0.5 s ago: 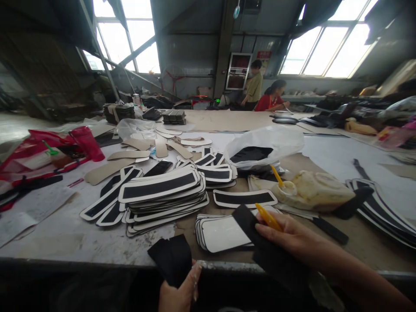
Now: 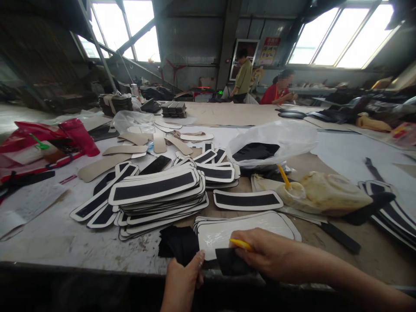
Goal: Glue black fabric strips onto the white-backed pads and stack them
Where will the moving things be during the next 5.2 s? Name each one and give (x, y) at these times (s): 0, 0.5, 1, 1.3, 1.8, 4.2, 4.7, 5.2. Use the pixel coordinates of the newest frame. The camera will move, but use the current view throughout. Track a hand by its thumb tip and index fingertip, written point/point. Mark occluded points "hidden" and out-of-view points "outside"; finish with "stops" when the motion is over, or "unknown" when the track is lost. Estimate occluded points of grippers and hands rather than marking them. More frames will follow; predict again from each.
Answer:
yellow-handled glue brush: (254, 251) (225, 234) (223, 236) (228, 230) (222, 232) (302, 221) (313, 230) (314, 250)
bunch of black fabric strips: (179, 246) (178, 239) (177, 234) (177, 235) (176, 234) hidden hidden (169, 253)
black fabric strip: (246, 263) (228, 244) (231, 247) (233, 242) (227, 243) (239, 235) (236, 240) (237, 252)
white rounded pad: (244, 236) (244, 236) (244, 236) (244, 236) (244, 236) (238, 236) (235, 240) (237, 253)
left hand: (205, 248)/(199, 276) (200, 245)/(197, 269) (205, 237)/(198, 251) (203, 236)/(199, 251) (196, 228)/(196, 252) unknown
right hand: (240, 251)/(243, 263) (214, 236)/(217, 239) (211, 236)/(212, 236) (216, 229)/(217, 231) (209, 233)/(212, 236) (284, 204)/(287, 214) (294, 212)/(299, 227) (278, 229)/(290, 239)

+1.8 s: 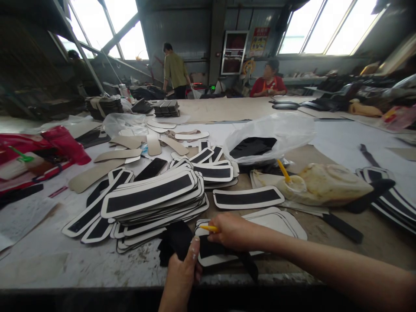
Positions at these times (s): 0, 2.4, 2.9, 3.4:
yellow-handled glue brush: (225, 237) (306, 218) (318, 228) (321, 249)
bunch of black fabric strips: (176, 244) hidden hidden (171, 267)
black fabric strip: (231, 249) (243, 238) (240, 244) (242, 258)
white rounded pad: (242, 238) (242, 238) (239, 243) (242, 257)
right hand: (212, 240)/(215, 242) (287, 202)/(290, 211) (298, 210)/(304, 225) (283, 229)/(295, 238)

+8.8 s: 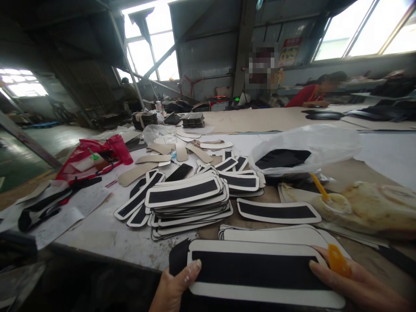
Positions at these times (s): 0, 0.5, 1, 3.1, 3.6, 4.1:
yellow-handled glue brush: hidden (326, 266) (261, 206) (231, 173) (286, 187) (310, 263)
bunch of black fabric strips: (180, 261) (152, 243) (129, 229) hidden hidden (210, 240)
black fabric strip: (257, 270) (238, 255) (209, 207) (181, 188) (187, 177) (187, 177)
white rounded pad: (260, 272) (239, 257) (210, 208) (181, 188) (186, 178) (186, 178)

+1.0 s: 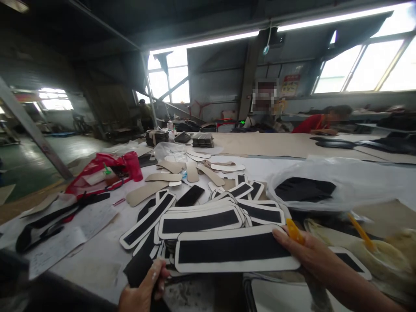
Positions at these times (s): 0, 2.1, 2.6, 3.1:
yellow-handled glue brush: (306, 258) (255, 205) (339, 237) outside
bunch of black fabric strips: (140, 270) hidden hidden (249, 304)
black fabric strip: (234, 248) (197, 217) (207, 206) (207, 206)
white rounded pad: (235, 249) (197, 217) (206, 207) (206, 207)
right hand: (270, 229)/(271, 247) (241, 197)/(243, 203) (306, 198)/(315, 216) (349, 274)/(309, 292)

